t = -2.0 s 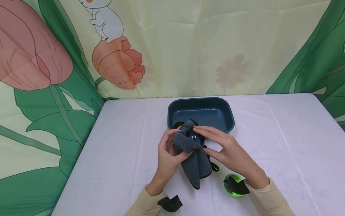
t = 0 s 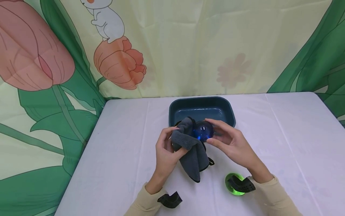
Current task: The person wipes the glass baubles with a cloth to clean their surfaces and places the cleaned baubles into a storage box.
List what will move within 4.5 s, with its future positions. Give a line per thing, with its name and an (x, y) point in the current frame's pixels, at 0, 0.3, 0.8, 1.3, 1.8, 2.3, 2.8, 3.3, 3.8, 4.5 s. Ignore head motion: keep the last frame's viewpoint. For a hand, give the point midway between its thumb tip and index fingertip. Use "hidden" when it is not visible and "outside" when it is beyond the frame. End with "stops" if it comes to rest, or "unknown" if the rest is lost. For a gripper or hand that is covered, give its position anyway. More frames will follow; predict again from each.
dark gray cloth: (190, 150) (189, 150) (185, 153) (179, 156) (178, 159) (179, 162) stops
blue glass bauble: (203, 131) (207, 125) (208, 123) (209, 120) (207, 118) (207, 119) (207, 122) (206, 124) (204, 127) (217, 130)
left hand: (186, 137) (185, 138) (182, 141) (176, 144) (175, 147) (177, 150) (179, 151) stops
right hand: (208, 131) (213, 124) (214, 121) (212, 118) (209, 116) (209, 117) (206, 120) (206, 121) (205, 120) (212, 122)

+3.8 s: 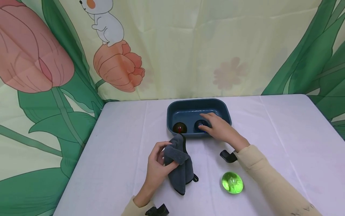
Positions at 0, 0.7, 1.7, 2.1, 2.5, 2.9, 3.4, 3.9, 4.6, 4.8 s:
blue glass bauble: (201, 126) (212, 126) stops
green glass bauble: (232, 183) (232, 183) (232, 183) (232, 183) (232, 183) (232, 183) (232, 182) (232, 182) (229, 172) (228, 166)
right hand: (202, 121) (208, 123) (223, 154) (225, 164) (226, 172) (228, 180) (228, 182) (228, 182) (225, 174) (225, 167)

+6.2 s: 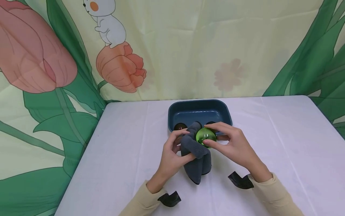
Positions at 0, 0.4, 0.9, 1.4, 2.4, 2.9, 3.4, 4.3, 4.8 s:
green glass bauble: (206, 137) (205, 135) (203, 136) (202, 137) (200, 139) (198, 138) (195, 137) (199, 138) (199, 139)
right hand: (206, 136) (204, 135) (203, 135) (207, 137) (206, 139) (205, 139) (205, 145) (206, 141) (207, 142)

